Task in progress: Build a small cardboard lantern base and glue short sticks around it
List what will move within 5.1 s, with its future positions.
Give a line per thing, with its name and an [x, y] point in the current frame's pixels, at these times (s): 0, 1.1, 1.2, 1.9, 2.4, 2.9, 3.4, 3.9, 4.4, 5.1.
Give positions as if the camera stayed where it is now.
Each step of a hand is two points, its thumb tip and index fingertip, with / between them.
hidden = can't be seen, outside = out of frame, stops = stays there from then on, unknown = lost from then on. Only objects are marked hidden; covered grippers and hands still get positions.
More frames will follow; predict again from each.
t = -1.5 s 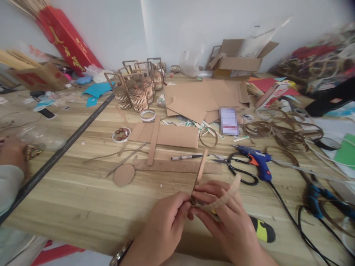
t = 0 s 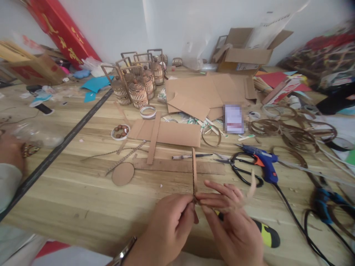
corrugated cardboard strip: [195, 188] [195, 192] [194, 190] [194, 192] [197, 195] [193, 191] [194, 189] [194, 194] [197, 193] [182, 183]
curled brown paper strip: [247, 199] [260, 210] [259, 205] [257, 198] [257, 194] [235, 190] [237, 188] [246, 206] [246, 212] [191, 171]
black and yellow utility knife: [260, 232] [260, 232] [260, 232] [260, 232] [260, 232] [260, 232] [260, 232] [260, 232] [260, 232] [230, 219]
left hand: [191, 202]/[195, 221] [198, 205]/[202, 218] [196, 203]/[199, 217] [198, 204]/[200, 215] [195, 204]/[199, 222] [194, 201]/[199, 217] [195, 202]/[200, 215] [200, 210]/[205, 215] [197, 207]/[206, 218] [180, 186]/[185, 198]
right hand: [206, 202]/[199, 207] [210, 206]/[202, 210] [207, 206]/[200, 210] [208, 205]/[202, 209] [209, 204]/[204, 206] [205, 206]/[199, 208] [203, 207]/[199, 211] [209, 210]/[202, 217] [210, 209]/[205, 218] [208, 211]/[209, 197]

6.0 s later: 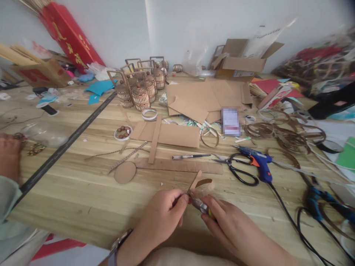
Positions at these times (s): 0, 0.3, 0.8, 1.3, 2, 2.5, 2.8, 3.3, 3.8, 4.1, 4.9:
curled brown paper strip: [210, 186] [213, 193] [214, 193] [210, 178] [210, 184] [219, 184] [220, 184] [230, 194] [241, 195] [244, 195] [242, 198]
black and yellow utility knife: [210, 212] [212, 214] [213, 215] [217, 212] [218, 212] [222, 217] stops
left hand: [187, 195]/[185, 214] [187, 197]/[186, 216] [190, 198]/[188, 219] [190, 197]/[186, 217] [189, 197]/[191, 207] [192, 204]/[200, 210] [190, 208]/[201, 213] [195, 203]/[201, 202] [191, 201]/[202, 208] [198, 202]/[203, 203] [196, 198]/[202, 202]
right hand: [207, 212]/[194, 205] [207, 214]/[197, 211] [206, 217]/[194, 208] [204, 208]/[201, 217] [206, 204]/[201, 194] [200, 200]/[198, 202] [202, 198]/[199, 203] [203, 203]/[198, 202] [207, 201]/[200, 203] [207, 202]/[202, 204] [206, 205]/[199, 203]

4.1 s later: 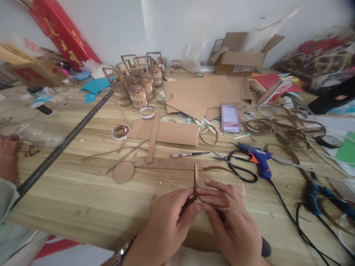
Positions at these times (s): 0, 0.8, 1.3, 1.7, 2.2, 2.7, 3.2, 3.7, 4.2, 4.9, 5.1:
corrugated cardboard strip: [196, 186] [194, 185] [196, 188] [194, 187] [191, 188] [192, 192] [193, 194] [191, 194] [191, 195] [190, 194] [189, 191]
curled brown paper strip: [243, 193] [241, 197] [244, 195] [233, 195] [234, 193] [240, 188] [246, 189] [239, 190] [242, 191] [237, 197] [224, 192]
left hand: [196, 201]/[202, 202] [194, 197]/[201, 201] [197, 202]/[205, 206] [194, 197]/[202, 206] [196, 198]/[201, 206] [196, 200]/[200, 215] [194, 202]/[202, 215] [200, 204]/[204, 197] [195, 201]/[204, 205] [194, 199]/[201, 202] [192, 196]/[199, 204]

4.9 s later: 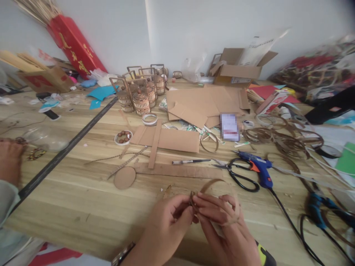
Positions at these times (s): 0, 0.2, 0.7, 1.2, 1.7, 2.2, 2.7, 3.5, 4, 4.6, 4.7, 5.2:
corrugated cardboard strip: [191, 202] [191, 198] [190, 198] [187, 200] [191, 200] [204, 195] [200, 200] [196, 207] [185, 221] [183, 201] [185, 202] [196, 213]
curled brown paper strip: [237, 205] [225, 199] [233, 200] [236, 191] [267, 183] [258, 166] hidden hidden hidden hidden hidden hidden
curved corrugated cardboard strip: [114, 157] [114, 157] [114, 157] [114, 157] [114, 157] [114, 157] [102, 159] [156, 186] [160, 183] [185, 165] stops
left hand: [196, 207]/[203, 210] [193, 204]/[201, 212] [192, 203]/[199, 209] [187, 205]/[195, 212] [188, 204]/[195, 198] [170, 207]/[174, 214] [132, 154]/[132, 155] [171, 187]/[174, 187] [160, 206]/[169, 201] [154, 195]/[167, 185] [161, 196]/[173, 185] [176, 207]/[186, 192]
right hand: [204, 210]/[198, 213] [203, 212]/[197, 216] [204, 211]/[200, 215] [204, 211]/[197, 209] [228, 190]/[227, 196] [244, 180]/[238, 180] unknown

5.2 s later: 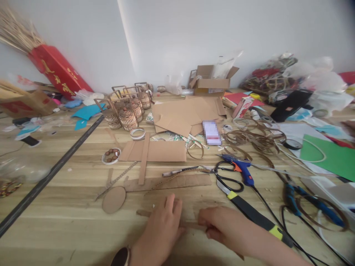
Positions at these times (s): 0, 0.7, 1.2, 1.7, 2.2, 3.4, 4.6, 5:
corrugated cardboard strip: [190, 225] [193, 227] [180, 221] [179, 216] [178, 209] [192, 212] stops
thin white tape roll: hidden hidden hidden hidden hidden hidden [182, 181] [184, 191]
left hand: [171, 223]/[179, 204] [171, 223]/[178, 218] [158, 203]/[162, 204] [132, 183]/[133, 184] [163, 218]/[168, 224] [154, 167]/[154, 152] [173, 180]/[175, 172] [171, 190]/[172, 196]
right hand: [215, 232]/[207, 232] [216, 185]/[217, 188] [194, 199]/[193, 198] [203, 217]/[198, 219] [202, 205]/[197, 211] [179, 149]/[179, 150] [194, 177]/[188, 178] [202, 209]/[191, 209]

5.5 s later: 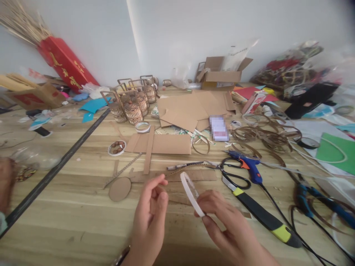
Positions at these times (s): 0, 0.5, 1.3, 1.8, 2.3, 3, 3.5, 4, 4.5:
corrugated cardboard strip: [183, 202] [183, 202] [194, 204] [223, 195] stops
thin white tape roll: [192, 194] [196, 201] [237, 234] [205, 228] [202, 227] [199, 228] stops
left hand: [164, 190]/[164, 178] [174, 202]/[183, 202] [159, 198]/[163, 198] [164, 216]/[171, 209] [162, 216]/[170, 210] [157, 217]/[169, 206] [162, 219]/[170, 211] [165, 215]/[169, 217] [164, 216]/[170, 217]
right hand: [205, 213]/[195, 218] [209, 219]/[198, 222] [217, 211]/[227, 223] [186, 211]/[191, 214] [183, 210]/[187, 214] [181, 211]/[185, 215] stops

